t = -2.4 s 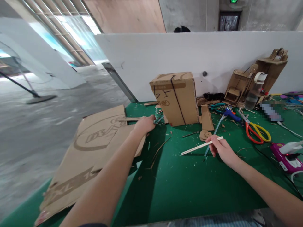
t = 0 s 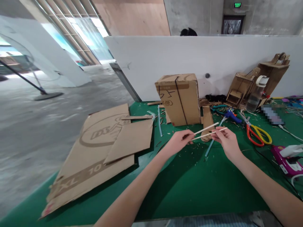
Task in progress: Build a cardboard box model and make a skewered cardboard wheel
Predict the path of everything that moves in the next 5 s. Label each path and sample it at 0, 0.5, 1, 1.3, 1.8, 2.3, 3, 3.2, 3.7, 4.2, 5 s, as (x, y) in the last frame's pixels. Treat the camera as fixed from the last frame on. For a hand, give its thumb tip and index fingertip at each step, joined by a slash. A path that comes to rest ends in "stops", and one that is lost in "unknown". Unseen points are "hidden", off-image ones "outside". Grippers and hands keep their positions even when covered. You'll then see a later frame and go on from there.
wooden skewer (wheel axle): (208, 134) (225, 140) (223, 133) (229, 129) (231, 127) (229, 127) (226, 126) (226, 125) (223, 127) (219, 129) (211, 127)
wooden skewer: (201, 131) (170, 131) (168, 133) stops
large cardboard disc: (206, 136) (206, 136) (206, 136) (209, 134) (207, 136) (205, 136) (201, 132) (199, 132) (199, 129) (198, 132) (190, 123)
small cardboard disc: (207, 134) (207, 134) (207, 134) (211, 134) (211, 136) (208, 136) (213, 147) stops
left hand: (194, 136)/(193, 140) (164, 134)/(165, 133) (197, 139)/(200, 132) (208, 141)/(209, 130) (207, 142)/(210, 131) (206, 142)/(209, 134) (204, 138)/(204, 126) (200, 134)/(201, 125) (199, 129)/(200, 123) (198, 131)/(199, 125) (193, 124)/(194, 123)
right hand: (216, 130)/(216, 129) (227, 123)/(226, 124) (229, 124)/(228, 123) (235, 123)/(234, 121) (239, 121)/(238, 119) (236, 122)/(235, 121) (237, 122)/(237, 122) (238, 121)/(238, 122) (233, 123)/(234, 126) (229, 125)/(230, 128) (221, 131)/(221, 131)

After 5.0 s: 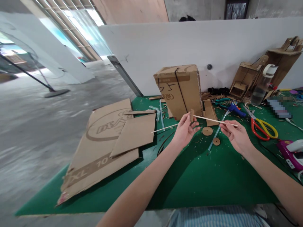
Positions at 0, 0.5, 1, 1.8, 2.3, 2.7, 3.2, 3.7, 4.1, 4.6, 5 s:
wooden skewer (wheel axle): (214, 120) (210, 126) (224, 117) (214, 127) (213, 129) (213, 130) (214, 130) (215, 125) (218, 123) (215, 127) (216, 128)
large cardboard disc: (192, 116) (215, 128) (226, 120) (216, 129) (215, 130) (215, 131) (215, 132) (218, 127) (221, 124) (219, 128) (217, 130)
small cardboard disc: (216, 141) (216, 141) (200, 128) (196, 118) (197, 120) (197, 120) (198, 120) (216, 126) (220, 123) (217, 127) (216, 129)
large cardboard disc: (207, 131) (207, 131) (207, 131) (207, 131) (207, 131) (207, 131) (207, 131) (209, 131) (206, 128) (197, 118) (200, 120)
left hand: (195, 118)/(196, 116) (213, 129)/(214, 123) (208, 128)/(206, 127) (193, 116)/(193, 118) (197, 119)/(195, 120) unknown
right hand: (224, 125)/(225, 125) (219, 131)/(217, 131) (227, 123)/(226, 124) (221, 132)/(219, 134) (220, 134)/(218, 137) (219, 135)/(217, 138) (217, 134)/(218, 136) (220, 130)/(219, 132) (224, 127)/(223, 128) (223, 130)/(222, 133) (221, 132)/(220, 135)

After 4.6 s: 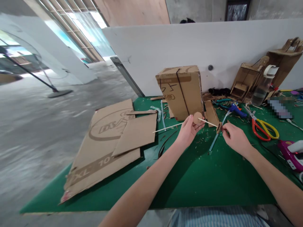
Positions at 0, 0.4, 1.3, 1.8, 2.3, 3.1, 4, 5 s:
wooden skewer (wheel axle): (216, 127) (217, 128) (212, 131) (212, 131) (212, 129) (212, 128) (203, 115) (199, 109)
large cardboard disc: (220, 128) (218, 130) (209, 130) (207, 127) (207, 126) (209, 128) (197, 120) (193, 115)
small cardboard disc: (218, 127) (217, 129) (208, 129) (206, 127) (205, 125) (207, 128) (196, 120) (192, 116)
large cardboard disc: (198, 119) (201, 120) (206, 129) (204, 126) (204, 124) (206, 128) (194, 121) (191, 118)
left hand: (193, 115)/(199, 115) (202, 121)/(203, 115) (212, 135)/(214, 122) (210, 132)/(205, 114) (197, 118)/(198, 120) (201, 128)/(205, 127) (192, 124)/(193, 122) (190, 121)/(190, 121)
right hand: (224, 131)/(223, 133) (222, 132)/(221, 135) (216, 135)/(209, 132) (217, 134)/(208, 128) (217, 133)/(212, 129) (223, 129)/(219, 128) (222, 109)/(220, 109) (221, 97)/(220, 102)

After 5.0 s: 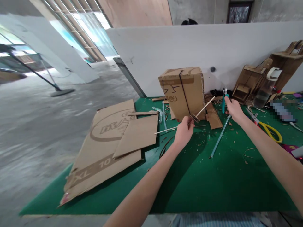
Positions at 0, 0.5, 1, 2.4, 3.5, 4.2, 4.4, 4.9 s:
wooden skewer (wheel axle): (201, 111) (204, 107) (206, 110) (207, 110) (207, 111) (206, 109) (205, 104) (205, 102)
large cardboard disc: (196, 117) (196, 113) (198, 114) (199, 114) (199, 115) (200, 113) (201, 105) (205, 102)
small cardboard disc: (195, 119) (195, 115) (197, 115) (198, 115) (197, 116) (199, 114) hidden hidden
large cardboard disc: (193, 120) (193, 115) (195, 116) (196, 115) (196, 116) (197, 114) (199, 106) (203, 102)
teal-handled cutting pliers: (225, 101) (215, 117) (216, 116) (213, 118) (215, 118) (214, 116) (215, 113) (215, 114)
left hand: (192, 123)/(192, 123) (193, 118)/(193, 118) (193, 118)/(193, 120) (193, 118)/(195, 119) (193, 118)/(193, 121) (195, 116)/(195, 119) (197, 107)/(198, 110) (200, 102)/(200, 106)
right hand: (223, 99)/(222, 104) (215, 121)/(217, 124) (214, 122)/(213, 115) (214, 126)/(211, 122) (215, 126)/(211, 120) (210, 123)/(213, 121) (208, 119)/(212, 119) (209, 114)/(212, 116)

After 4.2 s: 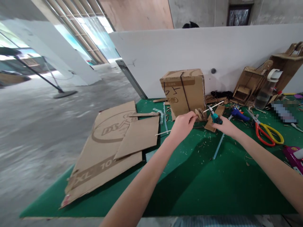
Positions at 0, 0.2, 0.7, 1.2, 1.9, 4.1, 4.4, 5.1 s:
wooden skewer (wheel axle): (207, 110) (206, 105) (206, 103) (204, 107) (202, 115) (200, 121) stops
large cardboard disc: (201, 114) (202, 106) (206, 103) (202, 107) (200, 116) (200, 122) (198, 119) (199, 119)
small cardboard disc: (200, 115) hidden hidden hidden (199, 117) (199, 123) stops
large cardboard disc: (198, 115) (200, 107) (204, 103) (201, 108) (197, 118) (197, 124) stops
teal-handled cutting pliers: (215, 117) (216, 114) (216, 115) (215, 117) (218, 122) (220, 107) (216, 101) (222, 103)
small rectangular cardboard strip: (214, 119) (214, 119) (214, 119) (214, 119) (214, 119) (219, 124) stops
left hand: (196, 117)/(196, 120) (198, 108)/(199, 112) (201, 103)/(201, 107) (197, 109)/(197, 112) (195, 121)/(195, 124) (196, 126)/(195, 126) (195, 123)/(194, 125) (195, 124)/(195, 126)
right hand: (211, 124)/(213, 122) (209, 120)/(213, 120) (209, 115)/(213, 117) (209, 119)/(212, 121) (216, 128)/(215, 126) (219, 109)/(220, 105) (213, 107)/(212, 100) (212, 105)/(209, 97)

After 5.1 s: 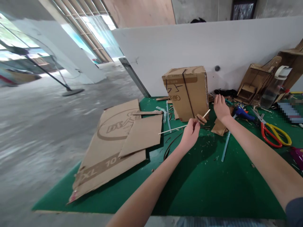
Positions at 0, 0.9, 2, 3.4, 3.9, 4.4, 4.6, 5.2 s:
wooden skewer (wheel axle): (203, 118) (206, 119) (216, 132) (211, 120) (206, 118) stops
large cardboard disc: (202, 118) (206, 120) (219, 130) (212, 118) (207, 117) stops
small cardboard disc: (201, 120) (205, 121) (214, 132) (210, 122) (206, 120) stops
large cardboard disc: (200, 121) (204, 123) (213, 133) (209, 125) stops
teal-handled cutting pliers: (226, 102) (222, 109) stops
blue hot glue gun: (243, 113) (243, 113) (243, 113) (251, 109) (237, 126) (231, 127) stops
left hand: (198, 123)/(199, 125) (201, 124)/(201, 125) (215, 139)/(212, 127) (209, 130)/(209, 131) (206, 127)/(203, 129) (208, 128)/(205, 130) stops
right hand: (215, 104)/(212, 95) (216, 124)/(215, 117) (220, 138)/(216, 125) (244, 110)/(242, 109) (230, 131)/(229, 130) (226, 134)/(228, 135) stops

